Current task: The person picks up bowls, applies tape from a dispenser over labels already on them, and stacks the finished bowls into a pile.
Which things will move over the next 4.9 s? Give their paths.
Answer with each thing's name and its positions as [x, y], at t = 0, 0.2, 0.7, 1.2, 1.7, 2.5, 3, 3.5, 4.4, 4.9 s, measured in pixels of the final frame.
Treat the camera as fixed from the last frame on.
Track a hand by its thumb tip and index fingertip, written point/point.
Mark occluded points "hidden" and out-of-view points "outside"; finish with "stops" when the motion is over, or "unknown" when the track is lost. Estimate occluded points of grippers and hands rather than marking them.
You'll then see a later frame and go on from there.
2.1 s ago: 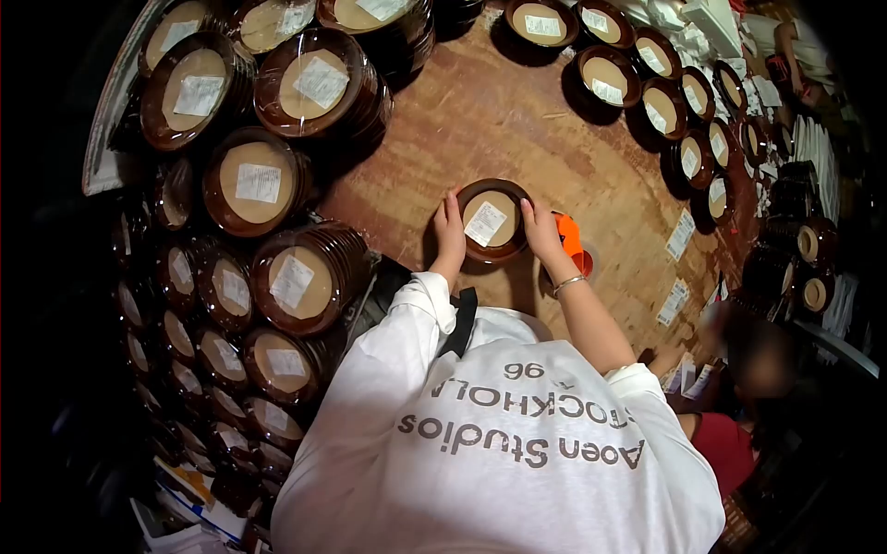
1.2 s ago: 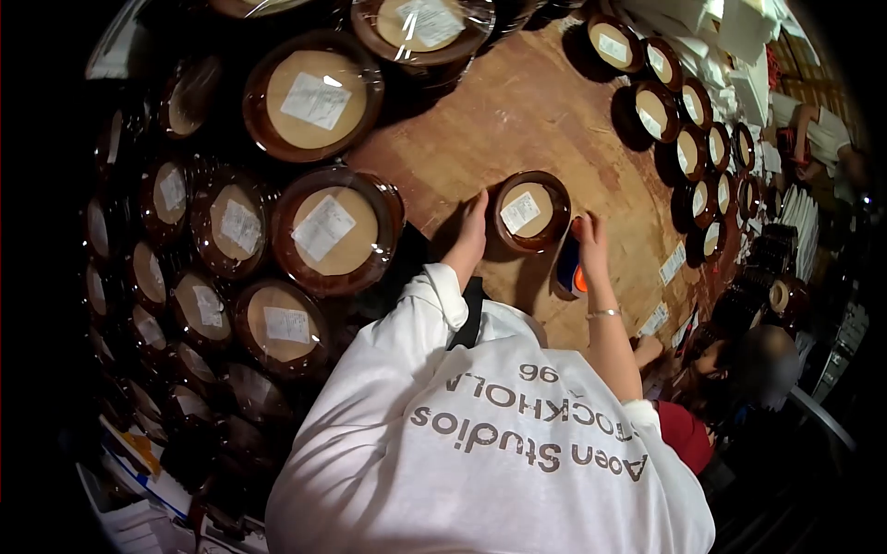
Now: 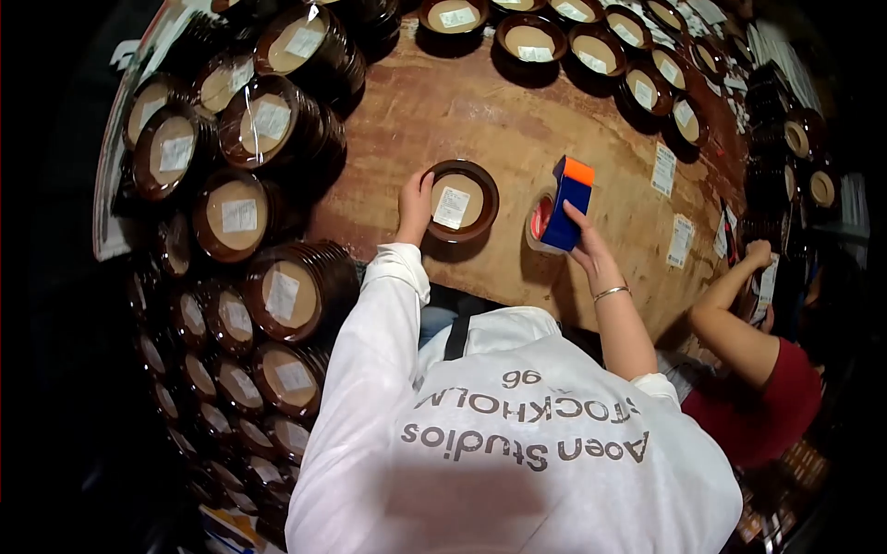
orange and blue tape dispenser: [563, 206] [552, 202] [501, 216] [474, 250] [482, 268] [482, 276] [508, 292] [703, 214] [572, 166] [575, 173]
left hand: [432, 174]/[429, 171] [428, 178]/[427, 174] [414, 192]/[433, 188] [387, 246]/[398, 235] [391, 232]/[408, 248] [415, 240]/[415, 254] [361, 272]/[344, 286] [349, 192]/[346, 209] [415, 205]/[414, 205] [438, 207]/[426, 200]
right hand: [564, 206]/[556, 205] [555, 215]/[538, 206] [476, 276]/[466, 221] [467, 300]/[453, 240] [486, 325]/[460, 260] [480, 322]/[463, 271] [509, 336]/[498, 298] [699, 270]/[685, 232] [530, 181]/[554, 160] [559, 177]/[574, 170]

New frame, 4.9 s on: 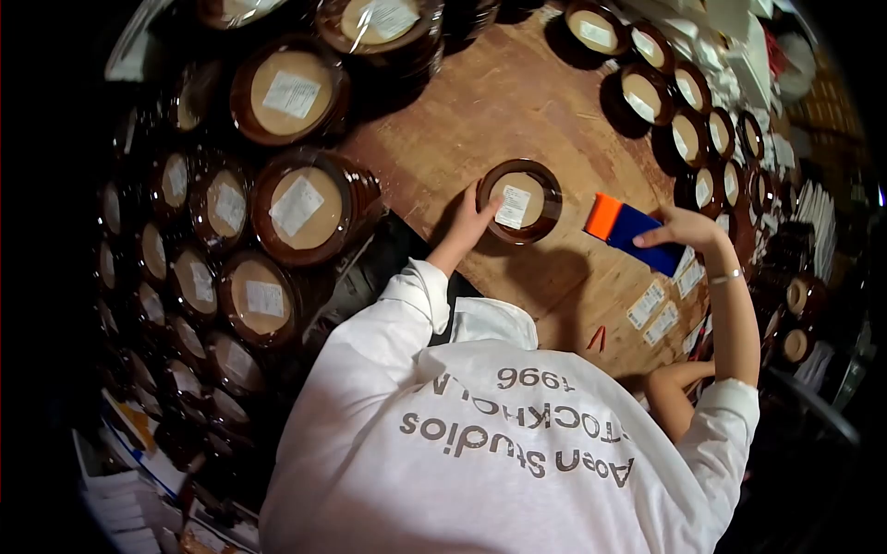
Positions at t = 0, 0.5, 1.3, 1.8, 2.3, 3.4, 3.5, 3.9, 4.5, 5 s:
brown glazed bowl stack with label: [520, 201] [520, 194] [539, 191] [537, 190] [540, 191] [544, 195] [538, 191] [529, 186] [537, 189] [535, 194]
orange and blue tape dispenser: [633, 235] [616, 263] [587, 288] [564, 298] [554, 313] [539, 275] [557, 302] [585, 335] [596, 321] [603, 332]
left hand: [499, 196]/[485, 181] [500, 187]/[496, 180] [520, 229]/[535, 210] [519, 226]/[534, 207] [523, 228]/[536, 208] [521, 240]/[552, 236] [511, 239]/[536, 234] [517, 235]/[529, 226] [517, 236]/[527, 230] [572, 189]/[562, 179]
right hand: [637, 240]/[642, 237] [613, 269]/[614, 271] [592, 290]/[577, 291] [572, 298]/[552, 304] [559, 304]/[548, 317] [534, 256]/[537, 258] [560, 285]/[548, 293] [599, 332]/[577, 333] [609, 317]/[585, 321] [612, 335]/[598, 321]

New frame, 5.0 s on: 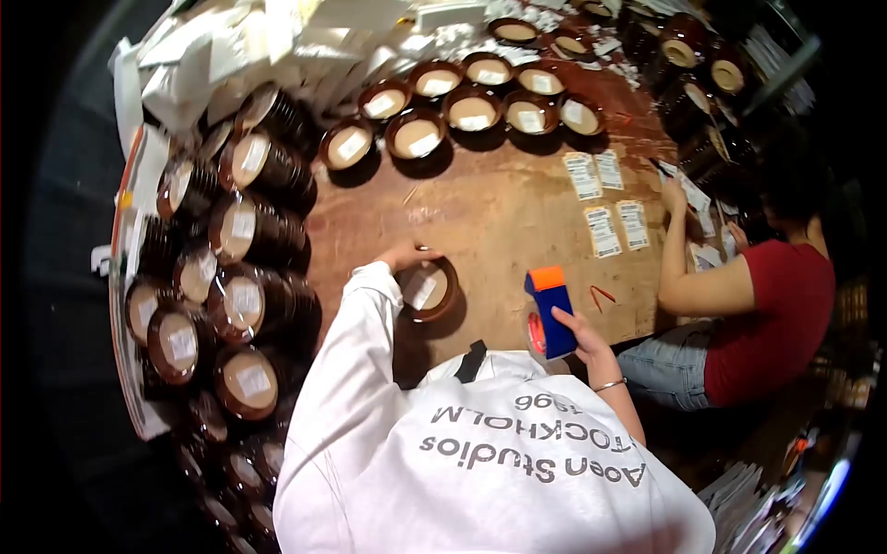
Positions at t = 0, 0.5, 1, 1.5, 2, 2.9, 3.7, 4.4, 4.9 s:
brown glazed bowl stack with label: [425, 287] [435, 274] [452, 261] [452, 261] [452, 261] [452, 261] [446, 262] [438, 247] [425, 217]
orange and blue tape dispenser: [550, 313] [520, 281] [506, 293] [495, 307] [539, 262] [569, 250] [573, 253] [552, 250] [494, 244]
left hand: [440, 256]/[434, 254] [409, 269]/[410, 269] [420, 249]/[419, 246] [446, 275]/[445, 293] [345, 249]/[353, 261] [421, 260]/[420, 272] [429, 262]/[412, 257] [451, 279]/[445, 261] [424, 220]/[418, 216]
right hand: [553, 309]/[542, 309] [528, 285]/[516, 285] [515, 320]/[501, 297] [516, 330]/[497, 311] [553, 282]/[557, 269] [576, 253]/[583, 251] [575, 257]/[585, 257] [553, 246]/[556, 256] [504, 230]/[497, 245]

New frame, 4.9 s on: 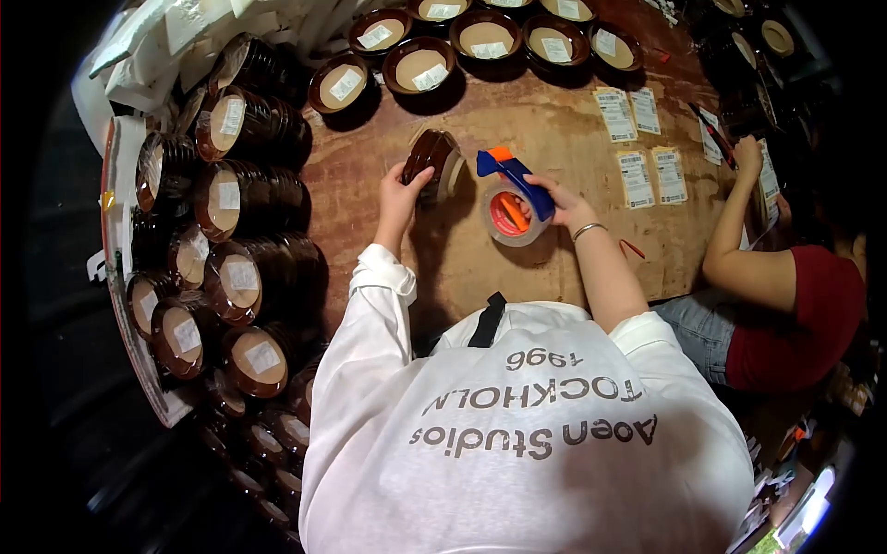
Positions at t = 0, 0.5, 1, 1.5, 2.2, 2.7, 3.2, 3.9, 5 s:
brown glazed bowl stack with label: [432, 166] [426, 149] [398, 162] [401, 159] [410, 137] [427, 190] [427, 195] [435, 213] [423, 195]
orange and blue tape dispenser: [516, 195] [472, 214] [449, 211] [459, 193] [511, 214] [470, 217] [517, 268] [502, 251] [542, 214]
left hand: [432, 170]/[425, 164] [417, 139]/[416, 141] [373, 167]/[363, 153] [373, 170]/[389, 143] [393, 149]/[391, 117] [403, 192]/[418, 196] [400, 201]/[417, 202] [453, 233]/[438, 201] [401, 198]/[372, 196]
right hand: [526, 179]/[518, 195] [496, 194]/[477, 208] [466, 184]/[452, 201] [472, 168]/[460, 190] [524, 196]/[512, 210] [470, 202]/[467, 225] [518, 264]/[523, 275] [477, 240]/[486, 244] [521, 229]/[549, 215]

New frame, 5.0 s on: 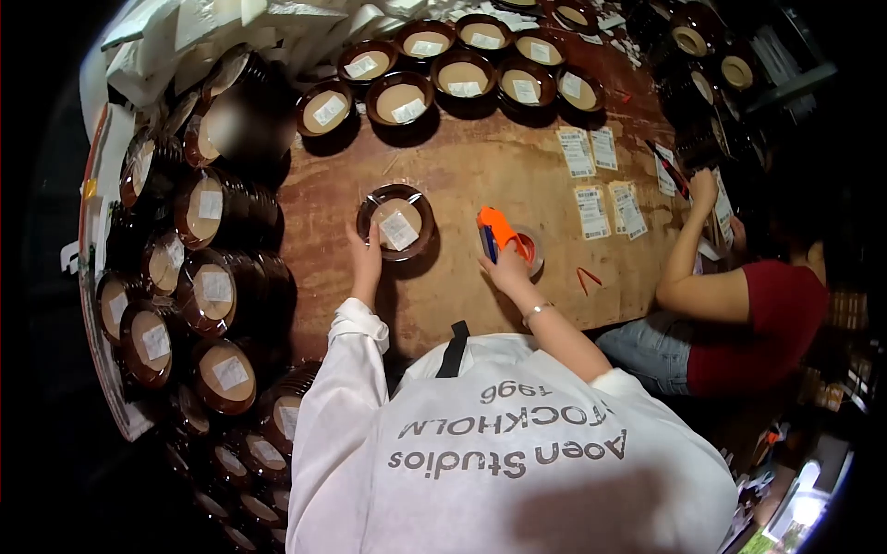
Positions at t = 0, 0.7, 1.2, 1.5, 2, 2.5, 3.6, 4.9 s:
brown glazed bowl stack with label: [395, 222] [392, 222] [249, 311] [224, 496] outside [286, 552] [286, 552] hidden
orange and blue tape dispenser: [506, 242] [483, 248] stops
brown glazed bowl stack with label: [401, 102] [401, 102] [401, 102] [401, 102] [401, 102] [401, 102] [400, 101] [424, 301]
left hand: [375, 223]/[346, 220] [351, 234]/[361, 231] [215, 368]/[216, 348] [239, 533]/[236, 506] outside outside outside [383, 305]/[395, 300]
right hand: [486, 257]/[512, 244] [409, 215]/[413, 217] [250, 310]/[254, 286] [230, 521]/[202, 498] [217, 478]/[209, 456] [217, 445]/[212, 425] [406, 104]/[411, 115] [432, 297]/[439, 286]

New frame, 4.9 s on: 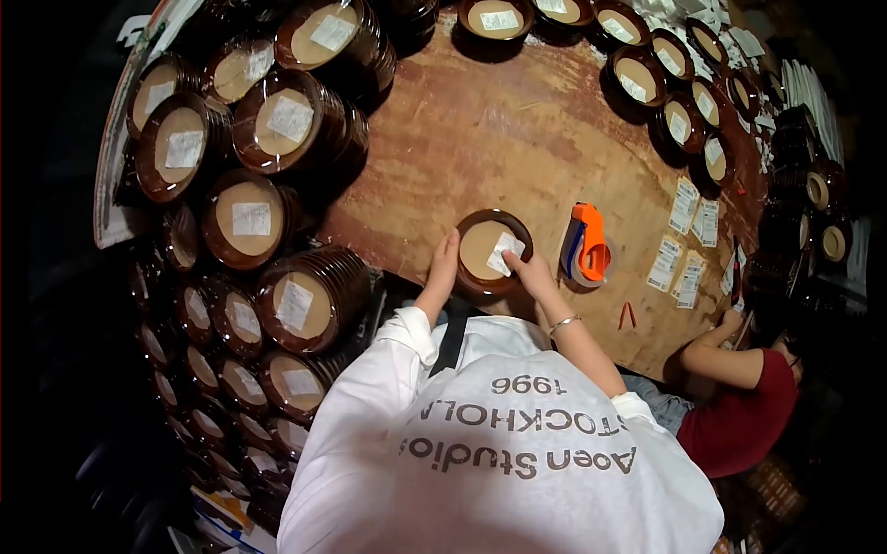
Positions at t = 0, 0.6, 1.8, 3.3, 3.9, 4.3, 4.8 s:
orange and blue tape dispenser: [586, 245] [586, 245] [589, 246] [580, 379] [587, 350] [587, 335] [701, 357]
brown glazed bowl stack with label: [492, 251] [506, 225] [507, 227] [517, 216] stops
left hand: [453, 231]/[462, 232] [457, 213]/[476, 211] [466, 214]/[472, 202] [580, 371]/[581, 357] [593, 316]/[582, 309] [588, 281]/[577, 278] [306, 165]/[313, 177]
right hand: [505, 253]/[513, 245] [530, 208]/[532, 208] [561, 248]/[589, 251] [549, 405]/[559, 347] [563, 387]/[568, 335] [569, 379]/[568, 329] [708, 421]/[702, 362]

